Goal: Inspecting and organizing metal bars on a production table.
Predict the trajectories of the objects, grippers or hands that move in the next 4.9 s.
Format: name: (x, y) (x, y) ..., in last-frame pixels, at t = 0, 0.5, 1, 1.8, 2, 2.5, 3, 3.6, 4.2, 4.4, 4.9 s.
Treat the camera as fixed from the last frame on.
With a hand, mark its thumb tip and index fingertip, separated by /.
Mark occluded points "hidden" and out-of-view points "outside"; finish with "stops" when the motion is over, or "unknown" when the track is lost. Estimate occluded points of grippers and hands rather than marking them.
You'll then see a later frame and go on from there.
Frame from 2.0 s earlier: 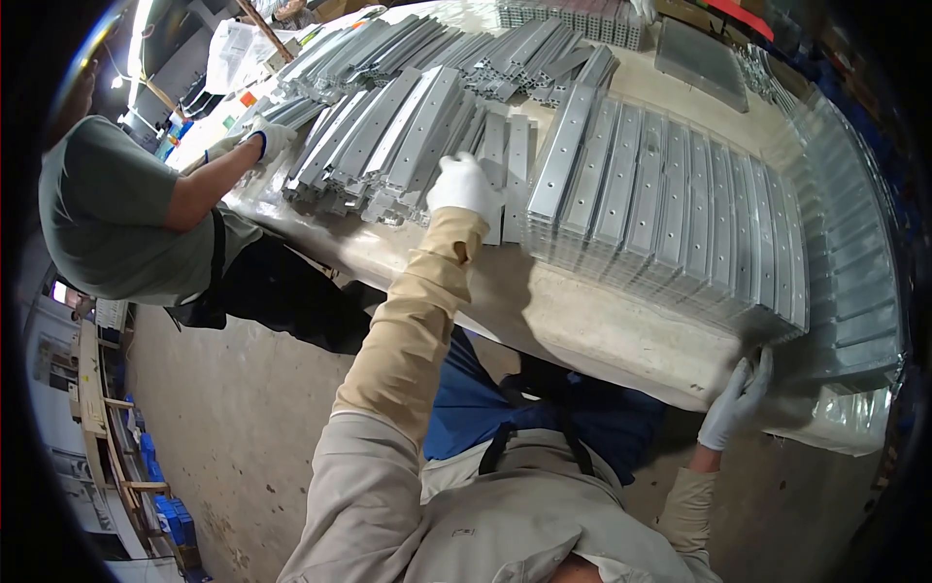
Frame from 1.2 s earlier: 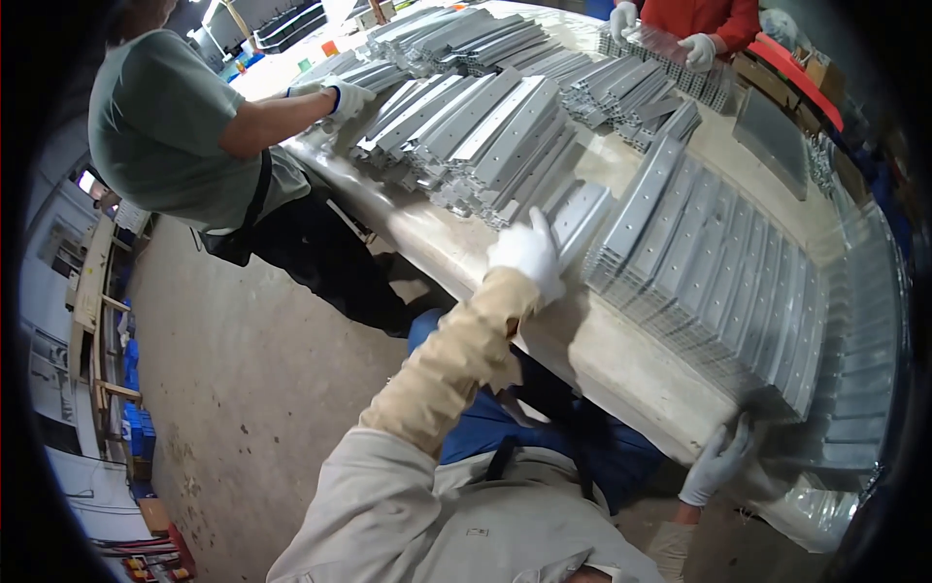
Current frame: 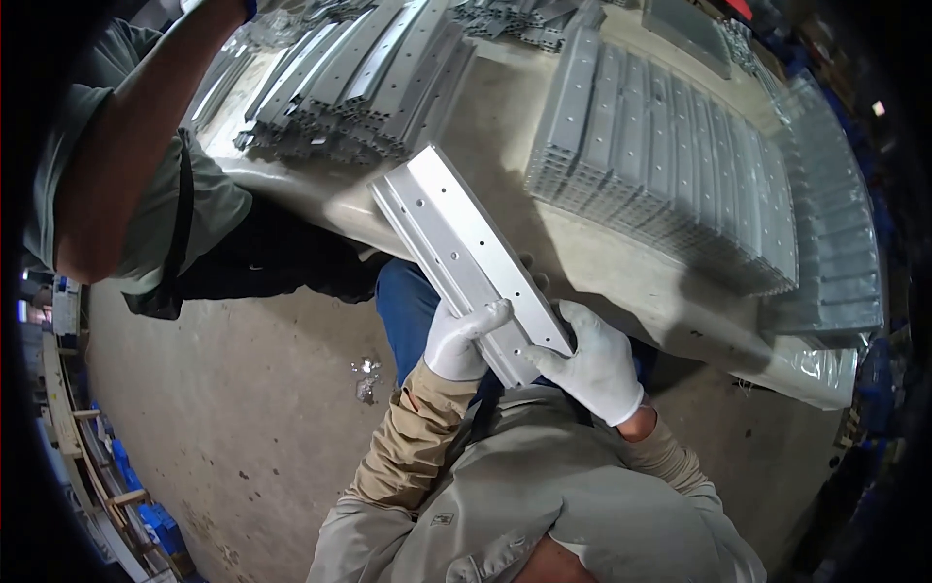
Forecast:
bunch of perforated metal bars: (463, 270) (551, 254) (538, 256) (540, 253) (548, 251) (553, 251) (546, 247) (544, 256) (564, 260) (556, 256) (516, 227)
perforated metal bar: (489, 245) (749, 198) (769, 177) (754, 172) (750, 175) (755, 165) stops
perforated metal bar: hidden hidden hidden hidden hidden (609, 218) (737, 216) (731, 197) (731, 161) stops
perforated metal bar: hidden hidden hidden hidden hidden hidden hidden hidden hidden (609, 242) (714, 230)
left hand: (503, 305)/(513, 260) (564, 298)/(569, 256) (560, 315)/(556, 268) (569, 322)/(565, 272) (578, 323)/(574, 270) (598, 311)/(601, 278) (587, 306)/(579, 242) (581, 317)/(578, 256) (599, 323)/(602, 264) (604, 315)/(610, 277) (575, 274)/(560, 232)
right hand: (537, 349)/(560, 299) (726, 341)/(742, 320) (775, 226)/(781, 205) (743, 243)/(751, 212) (747, 237)/(753, 213) (618, 331)/(616, 308) (750, 274)/(744, 250) (726, 281)/(743, 251) (671, 320)/(677, 307) (607, 357)/(619, 346) (722, 286)/(730, 248)

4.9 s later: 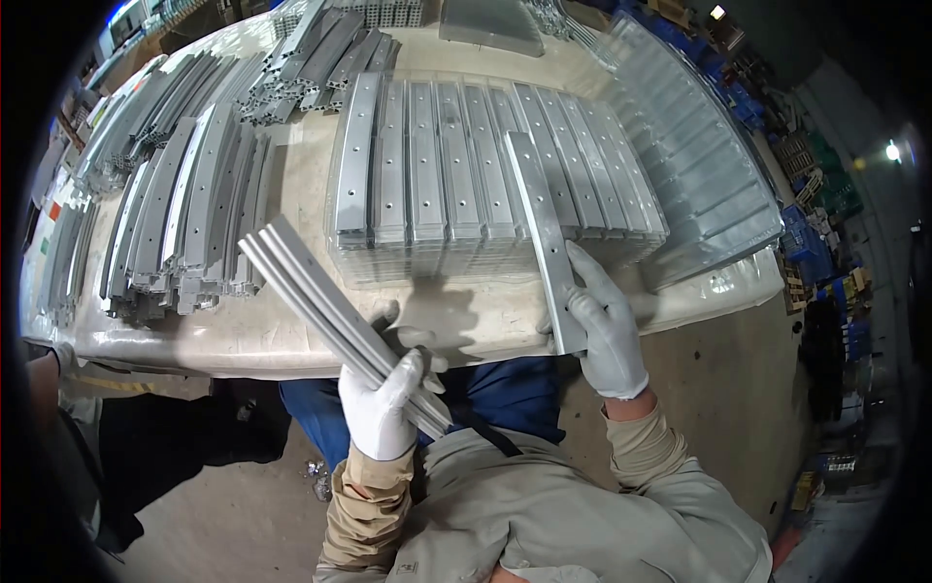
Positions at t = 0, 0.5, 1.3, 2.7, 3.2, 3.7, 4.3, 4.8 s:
bunch of perforated metal bars: (344, 329) (353, 333) (387, 348) hidden hidden hidden hidden hidden
perforated metal bar: (546, 240) (541, 229) (524, 153) stops
perforated metal bar: hidden hidden hidden (505, 231) (493, 168) (485, 155) stops
perforated metal bar: hidden hidden hidden (363, 316) (398, 296) (423, 177) (447, 158) (455, 150)
left hand: (415, 352)/(393, 308) (415, 353)/(395, 313) (448, 364)/(436, 323) (418, 324)/(419, 309) (431, 347)/(386, 290) (439, 247)/(429, 162) (478, 138)/(448, 109) (464, 261)/(465, 211)
right hand: (576, 292)/(578, 242) (558, 337)/(571, 247) (513, 331)/(518, 296) (517, 328)/(541, 264) (513, 260)/(517, 234) (496, 231)/(500, 194) (496, 250)/(506, 197) (503, 248)/(513, 200)

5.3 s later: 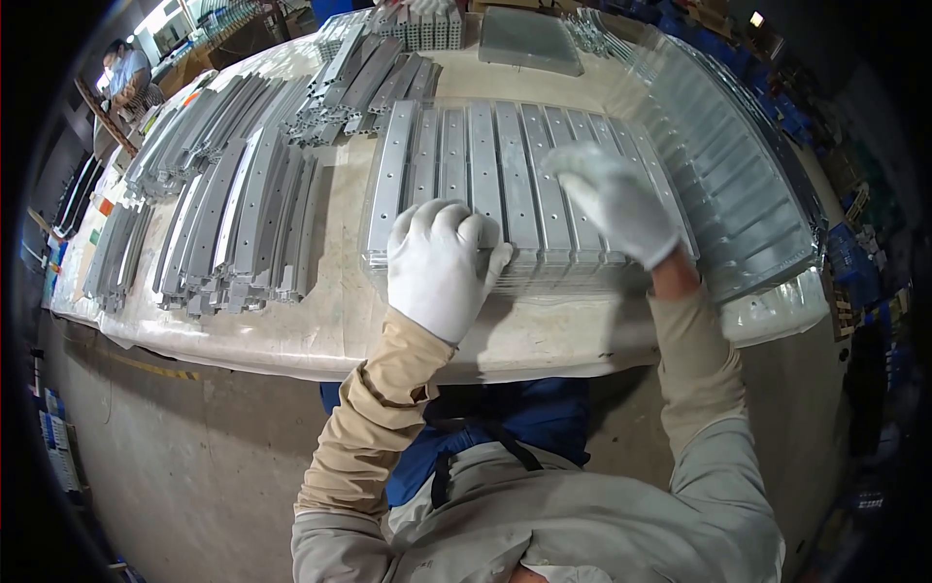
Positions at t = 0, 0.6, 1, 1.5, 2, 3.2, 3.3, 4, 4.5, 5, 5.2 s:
perforated metal bar: (485, 176) (485, 176) (490, 177) (483, 166) (479, 166) (483, 165) (478, 164) (490, 163) (518, 168) (491, 166) (488, 165)
left hand: (501, 247)/(487, 222) (505, 253)/(487, 214) (522, 243)/(481, 207) (485, 193)/(461, 202) (487, 211)/(462, 215) (498, 213)/(473, 213) (492, 211)/(467, 211) (490, 218)/(486, 203) (499, 243)/(503, 214) (490, 254)/(495, 221) (501, 243)/(507, 215)
right hand: (567, 178)/(556, 161) (490, 152)/(479, 159) (497, 139)/(481, 145) (534, 145)/(508, 143) (530, 140)/(521, 145) (516, 152)/(519, 128) (509, 149)/(510, 135) (550, 229)/(549, 201) (544, 240)/(542, 204) (543, 231)/(544, 197) (522, 233)/(515, 195)

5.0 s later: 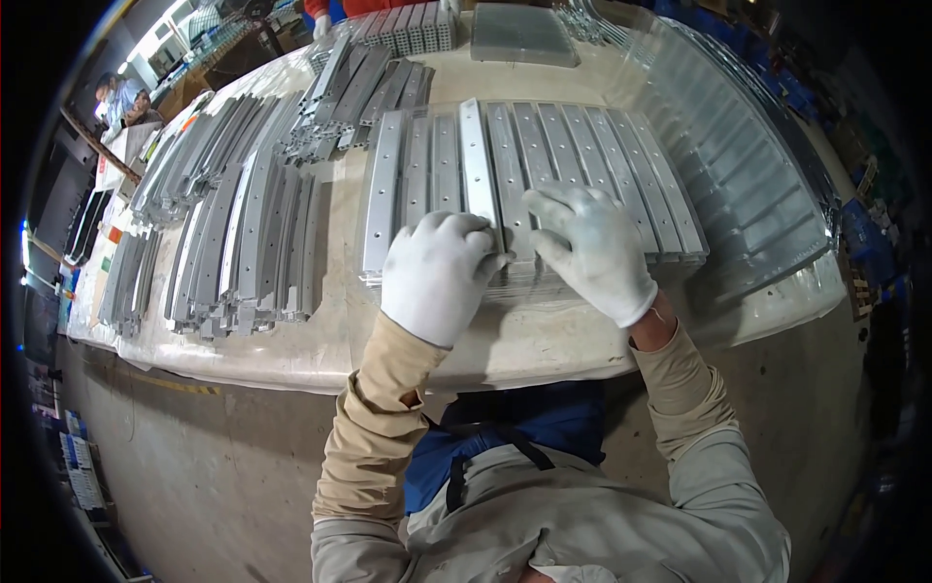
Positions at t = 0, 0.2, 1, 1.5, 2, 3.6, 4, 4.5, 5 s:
perforated metal bar: hidden hidden hidden hidden hidden (365, 226) (419, 243) (480, 219) (447, 207)
perforated metal bar: hidden hidden hidden hidden hidden (327, 234) (377, 239) (415, 237) (412, 208)
left hand: (488, 265)/(489, 231) (497, 253)/(500, 224) (266, 265)/(236, 241) (258, 242)/(253, 235) (276, 235)/(266, 226) (361, 294)/(369, 274) (403, 294)/(415, 282) (419, 307)/(416, 286) (429, 319)/(418, 265)
right hand: (540, 237)/(540, 200) (517, 242)/(508, 203) (505, 267)/(505, 222) (522, 247)/(511, 205) (529, 231)/(516, 199) (416, 359)/(405, 282) (428, 348)/(431, 293) (489, 303)/(500, 256) (461, 311)/(447, 284)

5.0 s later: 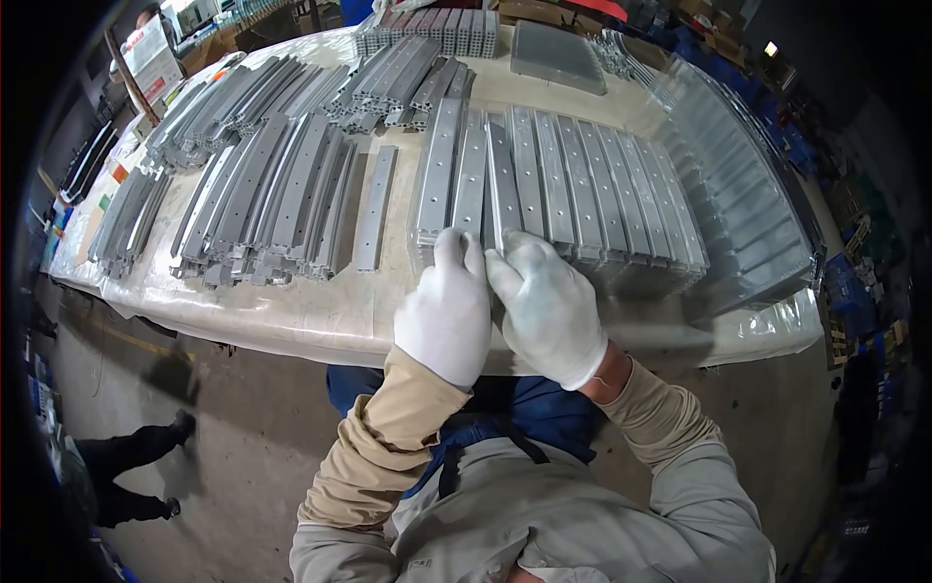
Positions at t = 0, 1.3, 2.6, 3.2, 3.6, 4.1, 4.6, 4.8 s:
perforated metal bar: (504, 187) (512, 205) (496, 177) stops
left hand: (469, 287)/(469, 234) (452, 281)/(463, 261) (460, 256)/(449, 221) (415, 205)/(396, 188) (396, 219)/(389, 203) (380, 211)/(379, 197) (383, 209)/(386, 199) (389, 212)/(391, 201)
right hand: (507, 279)/(499, 251) (522, 320)/(513, 303) (508, 238)/(516, 215) (697, 231)/(695, 218) (700, 243)/(697, 227) (728, 272)/(743, 262) (764, 265)/(793, 264) (745, 225)/(768, 205)

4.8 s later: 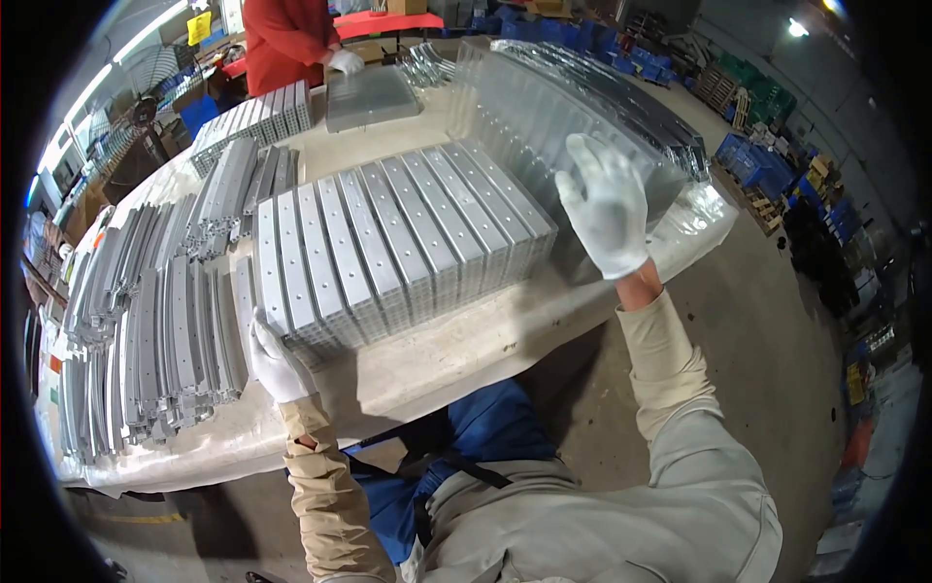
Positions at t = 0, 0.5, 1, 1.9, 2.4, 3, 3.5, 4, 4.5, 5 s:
clear ribbed plastic tray: (575, 138) (553, 138) (520, 92) (386, 231) (374, 230) (378, 228) (343, 252) (336, 207) (391, 231) (393, 230)
left hand: (258, 318)/(260, 307) (268, 316)/(269, 306) (265, 313)/(253, 301) (278, 300)/(259, 255) (276, 308)/(263, 278) (307, 330)/(282, 304) (280, 328)/(259, 325) (103, 148)/(110, 146) (266, 210)/(248, 200) (271, 240)/(260, 231)
right hand: (571, 171)/(586, 138) (538, 116)/(548, 94) (558, 56)/(564, 52) (520, 235)/(512, 212) (458, 276)/(443, 216) (425, 299)/(407, 267) (444, 276)/(432, 239) (556, 131)/(562, 102) (514, 154)/(506, 135) (511, 170)/(504, 156)

